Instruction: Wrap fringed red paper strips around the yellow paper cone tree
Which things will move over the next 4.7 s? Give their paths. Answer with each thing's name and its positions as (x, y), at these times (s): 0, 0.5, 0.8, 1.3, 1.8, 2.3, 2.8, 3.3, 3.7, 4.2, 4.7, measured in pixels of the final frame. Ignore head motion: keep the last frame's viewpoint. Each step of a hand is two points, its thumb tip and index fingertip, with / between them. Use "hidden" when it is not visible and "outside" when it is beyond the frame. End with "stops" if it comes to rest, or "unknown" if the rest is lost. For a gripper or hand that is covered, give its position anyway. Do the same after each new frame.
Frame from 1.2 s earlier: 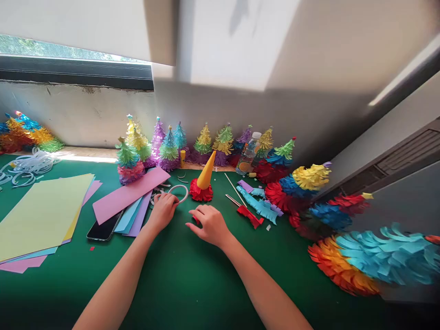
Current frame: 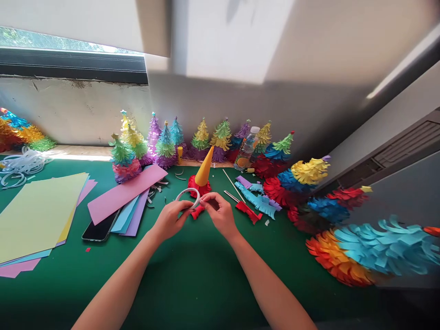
white tape roll: (188, 200) (185, 207) (181, 204) (168, 194) (174, 196) stops
fringed red paper strip: (197, 212) (197, 212) (197, 212) (197, 212) (197, 212) (196, 205) (197, 201) stops
short strip of white tape: hidden (197, 207) (195, 203) (189, 209) (203, 192) (200, 194) (196, 201) stops
left hand: (191, 210)/(195, 208) (188, 211)/(189, 220) (186, 205)/(187, 211) (171, 189)/(173, 195) (192, 204)/(185, 203) (195, 206)/(192, 202) (191, 200)/(188, 195) (194, 201)/(190, 192) (195, 203)/(192, 194) (195, 202)/(191, 194) (194, 203)/(192, 203)
right hand: (202, 201)/(203, 202) (205, 202)/(204, 202) (207, 200)/(204, 203) (202, 212)/(198, 216) (214, 196)/(215, 195) (201, 203)/(206, 196) (207, 201)/(211, 202) stops

